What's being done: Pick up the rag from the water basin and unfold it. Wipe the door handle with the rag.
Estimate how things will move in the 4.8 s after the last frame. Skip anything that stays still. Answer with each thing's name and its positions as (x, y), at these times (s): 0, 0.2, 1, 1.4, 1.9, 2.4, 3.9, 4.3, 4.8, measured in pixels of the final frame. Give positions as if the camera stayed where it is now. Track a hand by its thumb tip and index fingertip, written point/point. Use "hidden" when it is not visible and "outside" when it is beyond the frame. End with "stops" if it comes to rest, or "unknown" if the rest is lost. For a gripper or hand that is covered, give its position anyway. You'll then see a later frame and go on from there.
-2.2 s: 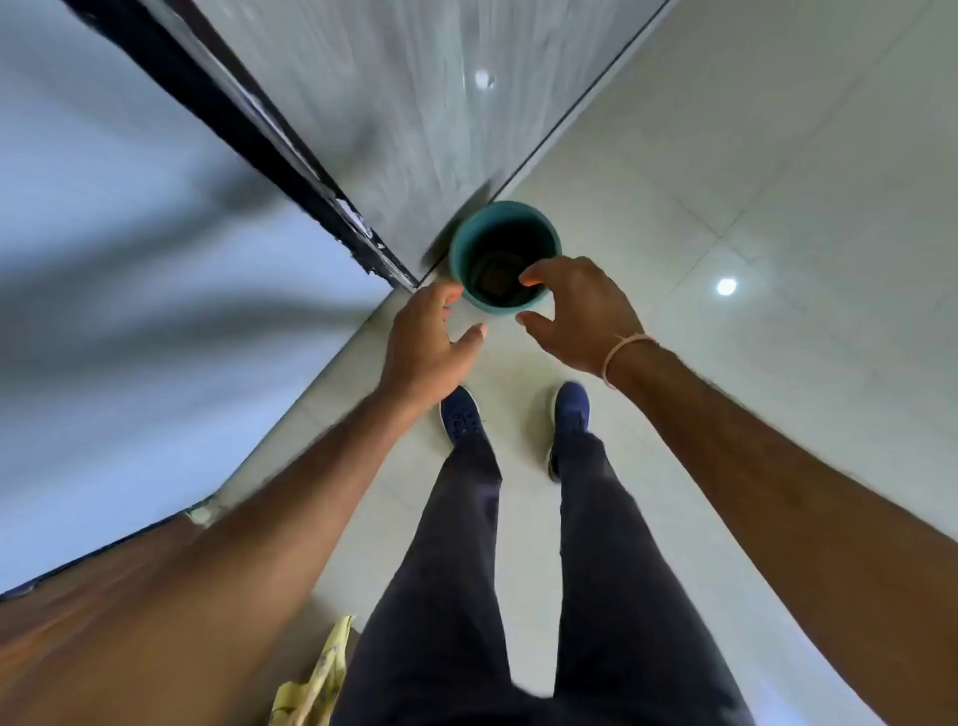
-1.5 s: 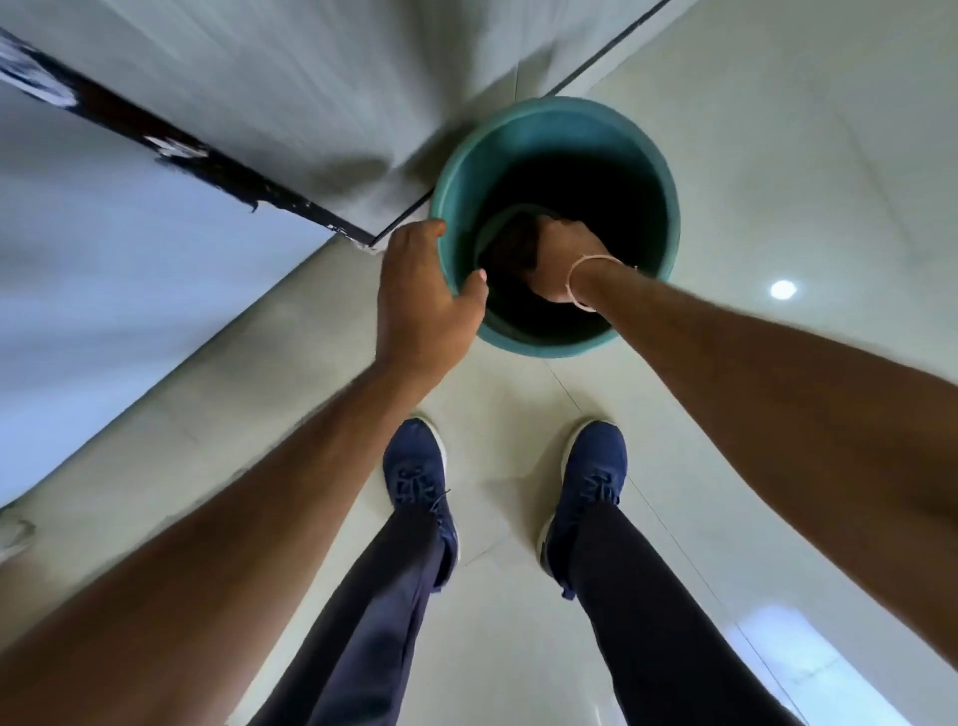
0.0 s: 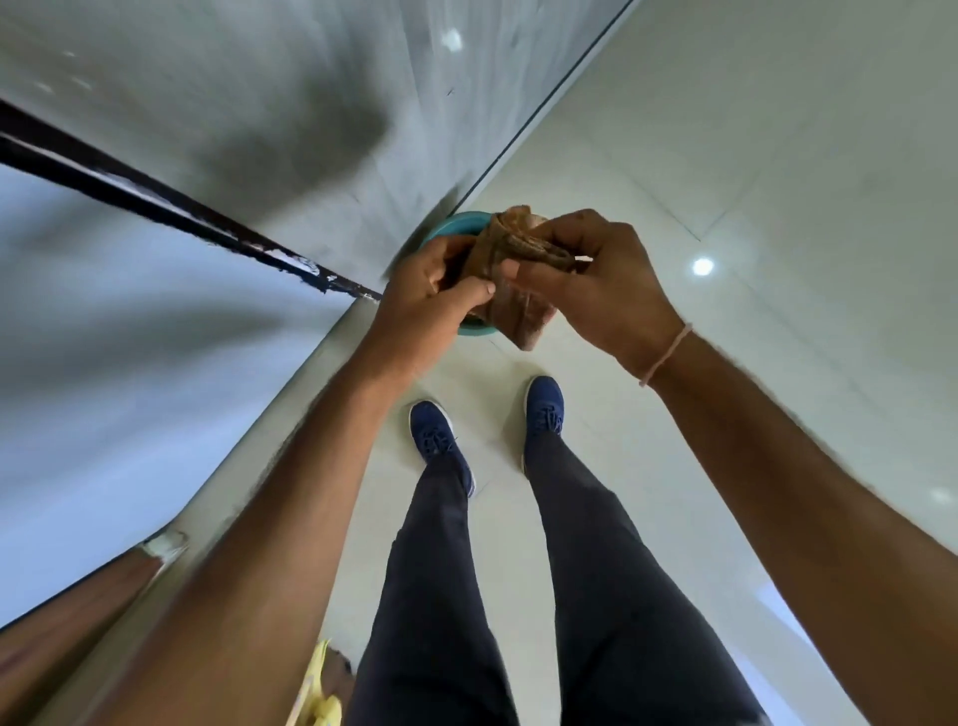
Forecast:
brown rag: (516, 275) (525, 321) (323, 640) outside outside outside outside outside outside
left hand: (484, 291)/(499, 252) (464, 380)/(493, 302) (203, 657)/(225, 624) outside outside outside outside outside unknown
right hand: (503, 261)/(514, 237) (536, 280)/(539, 282) outside/(276, 592) outside unknown

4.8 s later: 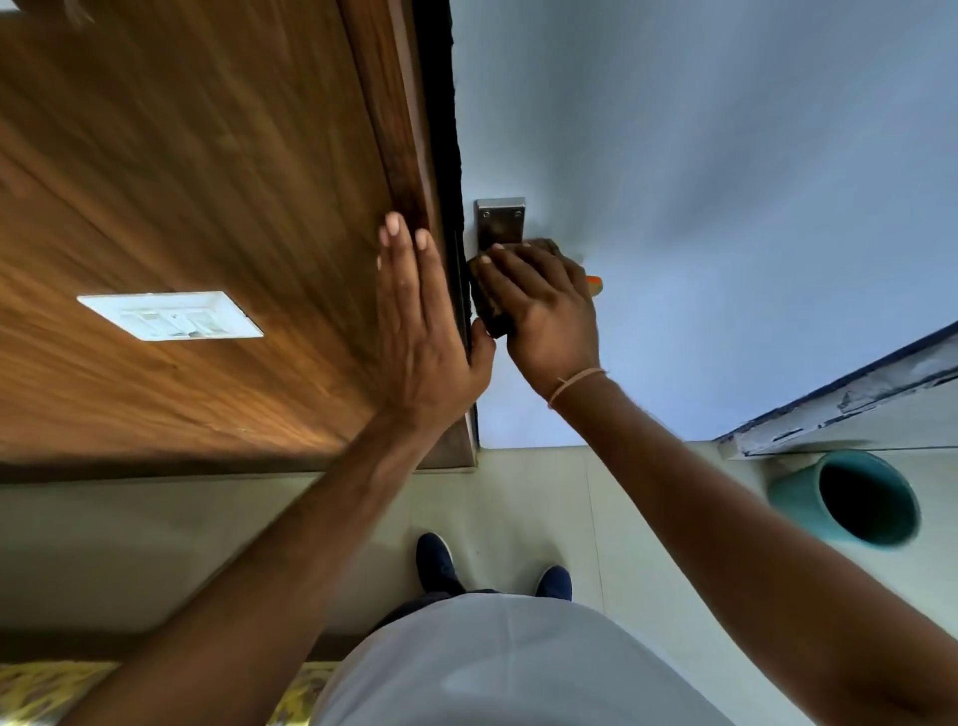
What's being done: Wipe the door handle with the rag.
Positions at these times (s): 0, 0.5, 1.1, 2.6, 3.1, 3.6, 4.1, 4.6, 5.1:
brown rag: (498, 296) (505, 294) (531, 295) (489, 284) (546, 272) (508, 275) (544, 271) (585, 280) (574, 331)
left hand: (479, 312)/(410, 239) (449, 318)/(410, 249) (452, 318)/(409, 249) (438, 336)/(413, 251) (444, 338)/(414, 253) (448, 334)/(415, 254) (450, 335)/(413, 253) (455, 339)/(411, 256) (455, 342)/(411, 259)
right hand: (508, 291)/(494, 253) (523, 304)/(510, 248) (554, 313)/(540, 256) (494, 289)/(498, 280) (530, 290)/(515, 256) (503, 288)/(492, 259) (520, 288)/(514, 255) (588, 307)/(579, 270) (601, 330)/(584, 315)

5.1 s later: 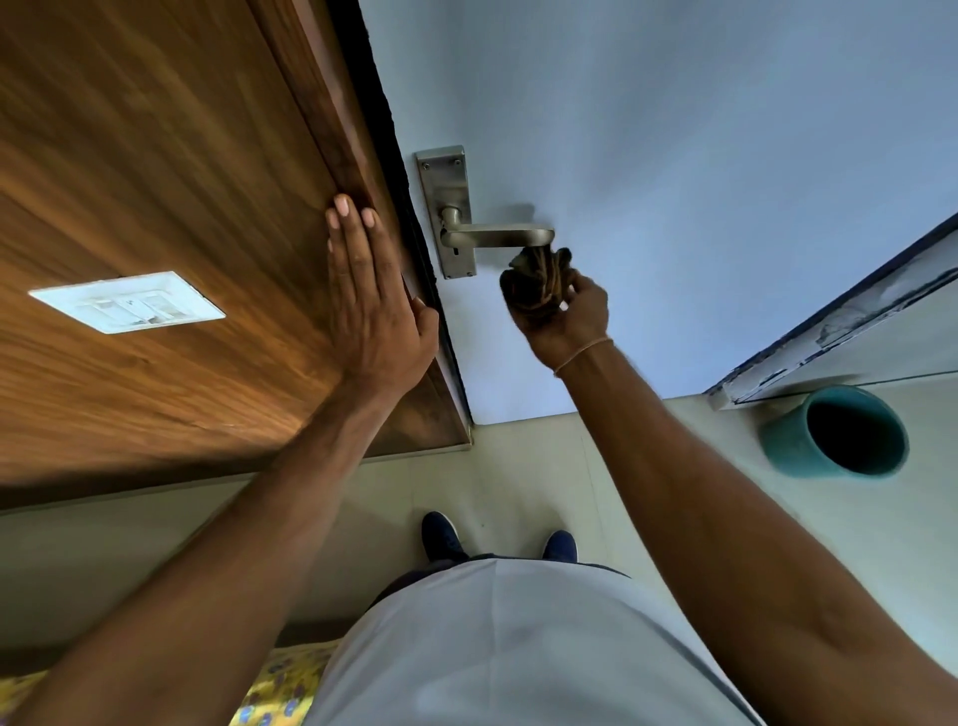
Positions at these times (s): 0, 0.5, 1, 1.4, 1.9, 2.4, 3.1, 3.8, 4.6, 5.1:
brown rag: (536, 280) (457, 264) (496, 251) (517, 253) (523, 246) (543, 240) (492, 216) (464, 225) (468, 221) (439, 230)
right hand: (562, 276)/(543, 261) (469, 268)/(453, 240) (492, 269)/(491, 227) (509, 267)/(513, 225) (521, 256)/(523, 221) (541, 270)/(553, 225) (471, 219)/(478, 219) (470, 213)/(480, 207) (456, 241)/(479, 219) (441, 237)/(431, 215)

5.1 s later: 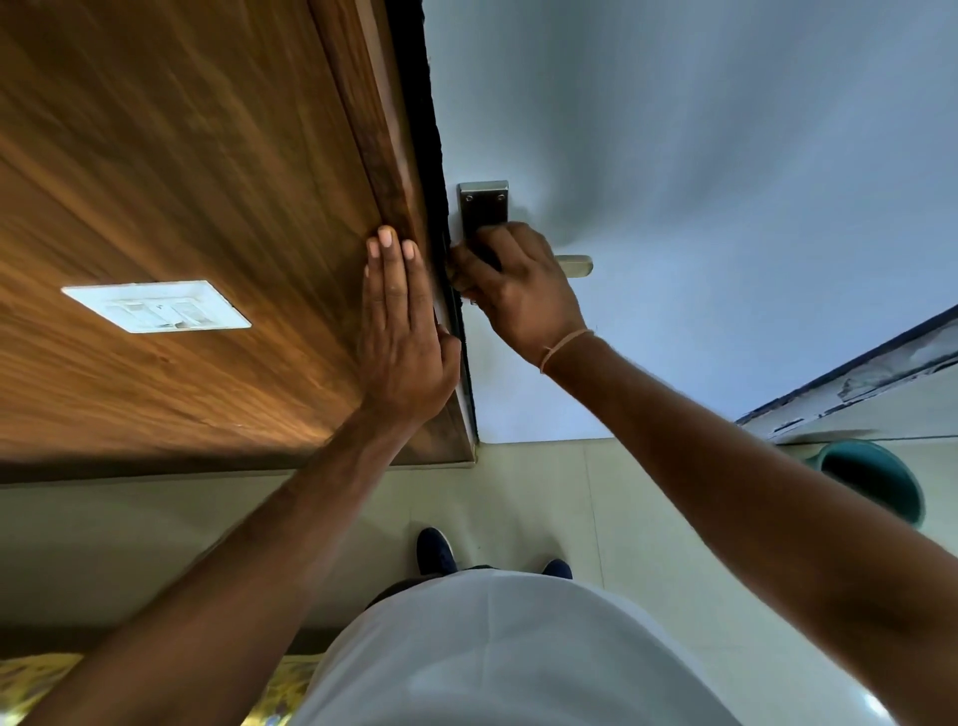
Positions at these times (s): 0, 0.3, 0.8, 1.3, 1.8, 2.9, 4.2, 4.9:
brown rag: (474, 262) (467, 265) (498, 254) (524, 247) (511, 250) (564, 305) (514, 281) (504, 284)
left hand: (428, 324)/(396, 247) (426, 324)/(394, 246) (431, 326)/(396, 246) (434, 327)/(396, 247) (442, 329)/(399, 247) (441, 325)/(397, 249) (437, 328)/(398, 248) (447, 326)/(398, 250)
right hand: (475, 269)/(468, 246) (484, 274)/(473, 248) (495, 268)/(525, 246) (508, 260)/(530, 242) (499, 247)/(529, 244) (575, 292)/(580, 284) (519, 317)/(523, 264) (502, 319)/(508, 268)

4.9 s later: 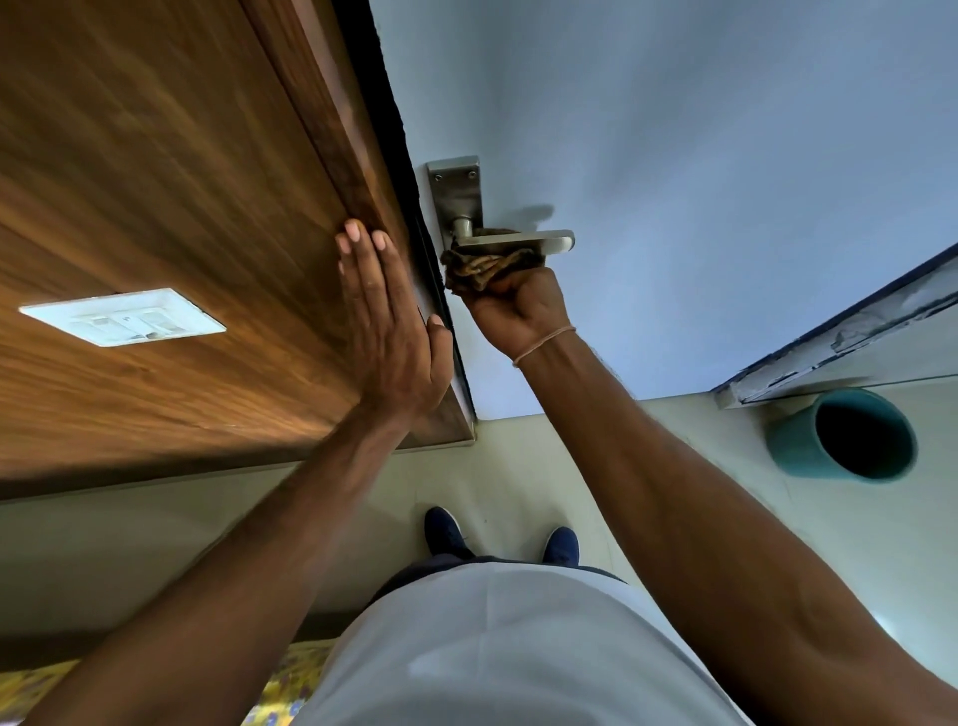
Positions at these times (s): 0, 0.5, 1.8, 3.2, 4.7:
brown rag: (486, 265) (476, 266) (471, 243) (468, 253) (455, 257)
right hand: (487, 303)/(490, 248) (477, 310)/(474, 261) (499, 256)/(473, 208) (496, 266)/(501, 258) (465, 251)/(456, 236)

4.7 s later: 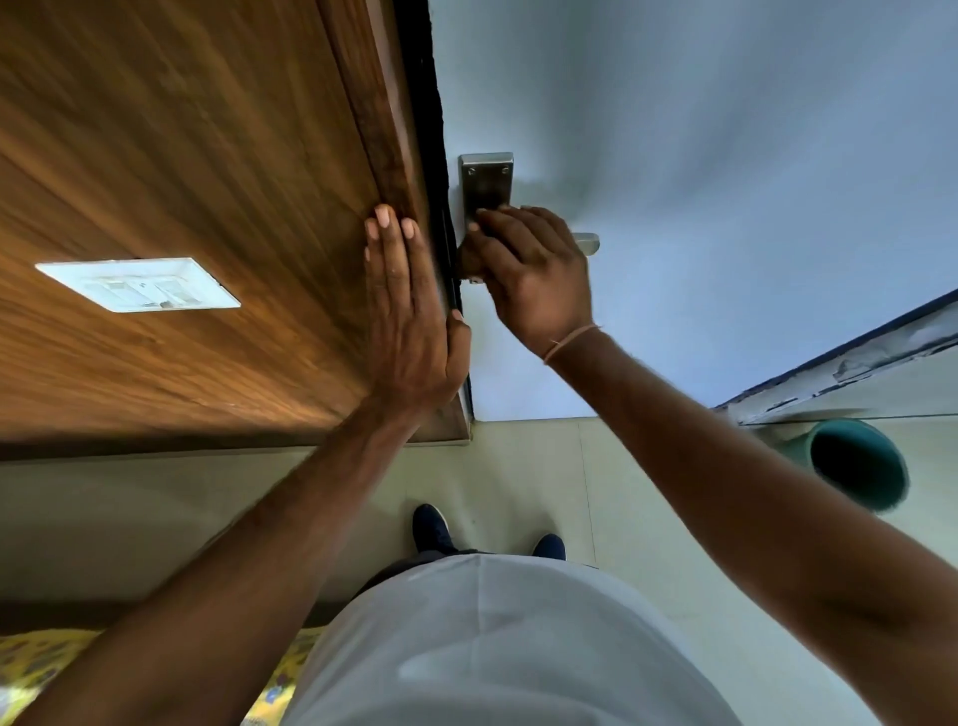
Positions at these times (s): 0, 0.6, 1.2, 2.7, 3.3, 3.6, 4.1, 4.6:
brown rag: (479, 251) (516, 253) (560, 251) (480, 249) (530, 250) (516, 250) (628, 285) (871, 403)
left hand: (450, 312)/(401, 228) (444, 311)/(399, 227) (455, 305)/(409, 223) (451, 309)/(397, 229) (452, 314)/(399, 229) (457, 309)/(398, 228) (491, 330)/(444, 241) (806, 380)/(788, 387)
right hand: (489, 247)/(482, 231) (537, 244)/(537, 231) (582, 269)/(578, 231) (492, 269)/(493, 236) (571, 250)/(548, 235) (557, 251)/(533, 237) (620, 299)/(644, 283) outside/(856, 380)

